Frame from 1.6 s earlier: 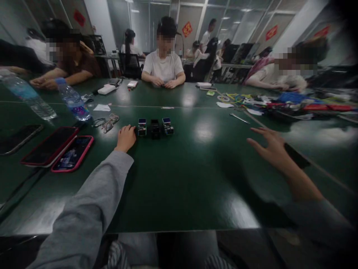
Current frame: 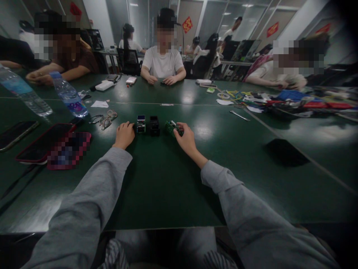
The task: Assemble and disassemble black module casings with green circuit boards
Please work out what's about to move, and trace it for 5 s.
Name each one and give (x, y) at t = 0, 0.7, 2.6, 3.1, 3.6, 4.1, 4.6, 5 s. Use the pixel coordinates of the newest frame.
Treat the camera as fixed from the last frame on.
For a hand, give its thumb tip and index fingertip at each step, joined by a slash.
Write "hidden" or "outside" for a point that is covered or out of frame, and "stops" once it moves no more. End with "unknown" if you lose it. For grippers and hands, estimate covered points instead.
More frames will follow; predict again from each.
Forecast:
green circuit board with small screen: (172, 128) (173, 128) hidden hidden (262, 141) (175, 134) hidden hidden
black module casing: (286, 153) (286, 153) (286, 153) (267, 148) (261, 146) (175, 137) (178, 137) (179, 136)

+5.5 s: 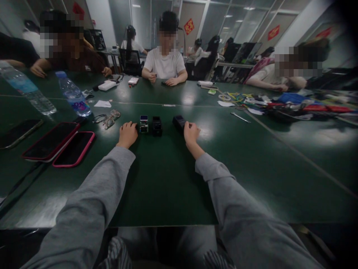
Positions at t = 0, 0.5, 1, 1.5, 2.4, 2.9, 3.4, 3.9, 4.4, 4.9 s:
black module casing: (157, 126) (157, 126) (157, 126) (160, 130) (164, 137) stops
green circuit board with small screen: (144, 124) (144, 124) (144, 124) (144, 124) (144, 124) (144, 124) (143, 131) (145, 140) stops
right hand: (187, 122)/(186, 125) (179, 126)/(183, 119) (156, 137)/(156, 125) (162, 136)/(164, 128) (170, 136)/(172, 134) (138, 145)/(137, 133) (145, 144)/(143, 135) (154, 145)/(148, 140) (152, 145)/(148, 139) (144, 150)/(146, 136)

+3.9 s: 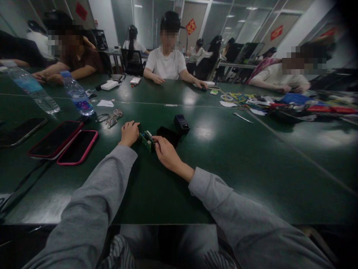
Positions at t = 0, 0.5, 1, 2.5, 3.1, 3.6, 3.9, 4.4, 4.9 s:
green circuit board with small screen: (148, 140) (147, 141) (147, 141) (164, 132) (162, 135) (162, 135) hidden hidden hidden
right hand: (157, 144)/(151, 139) (155, 144)/(151, 138) (147, 149)/(149, 135) (168, 137)/(164, 129) (163, 143)/(163, 132) (163, 140)/(163, 134) (169, 132)/(167, 135) (164, 142)/(166, 132) (169, 130)/(169, 132)

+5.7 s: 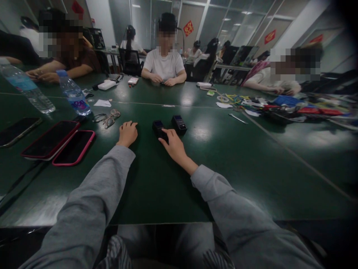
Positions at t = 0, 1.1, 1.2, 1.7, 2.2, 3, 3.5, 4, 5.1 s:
black module casing: (160, 130) (155, 125) stops
left hand: (136, 128)/(138, 124) (158, 131)/(160, 127) (157, 131)/(159, 127) (157, 132)/(159, 129) (157, 131)/(157, 130) (156, 130)/(155, 130) stops
right hand: (162, 139)/(164, 130) (184, 129)/(182, 123) (183, 130)/(182, 125) (180, 131)/(178, 127) (177, 133)/(175, 127) (176, 135)/(175, 127) (176, 135)/(175, 127) (176, 135)/(175, 128) (171, 138)/(168, 131)

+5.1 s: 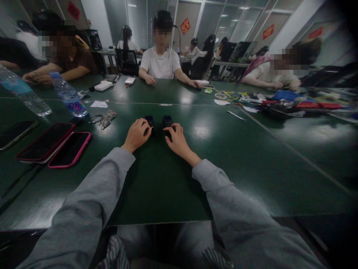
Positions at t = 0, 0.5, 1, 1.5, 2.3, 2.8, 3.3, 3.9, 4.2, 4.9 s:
left hand: (150, 129)/(149, 129) (150, 129)/(150, 129) (150, 129)/(150, 129) (150, 129)/(149, 129) (153, 129)/(152, 115) (155, 133)/(156, 122) stops

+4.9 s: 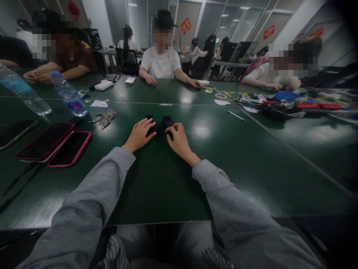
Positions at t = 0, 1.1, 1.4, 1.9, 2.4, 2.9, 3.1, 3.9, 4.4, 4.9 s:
black module casing: (168, 125) (168, 127) (168, 127) (168, 127) (168, 127) (175, 117) (184, 118) (182, 124) stops
black module casing: (150, 126) (150, 126) (150, 126) (150, 126) (150, 126) (150, 126) (150, 126) (150, 124) (148, 110) (138, 121)
right hand: (170, 135)/(166, 131) (168, 135)/(168, 125) (168, 135)/(168, 124) (168, 135)/(168, 125) (168, 135)/(168, 124) (174, 127)/(176, 115) (183, 126)/(186, 115) (180, 128)/(183, 121) stops

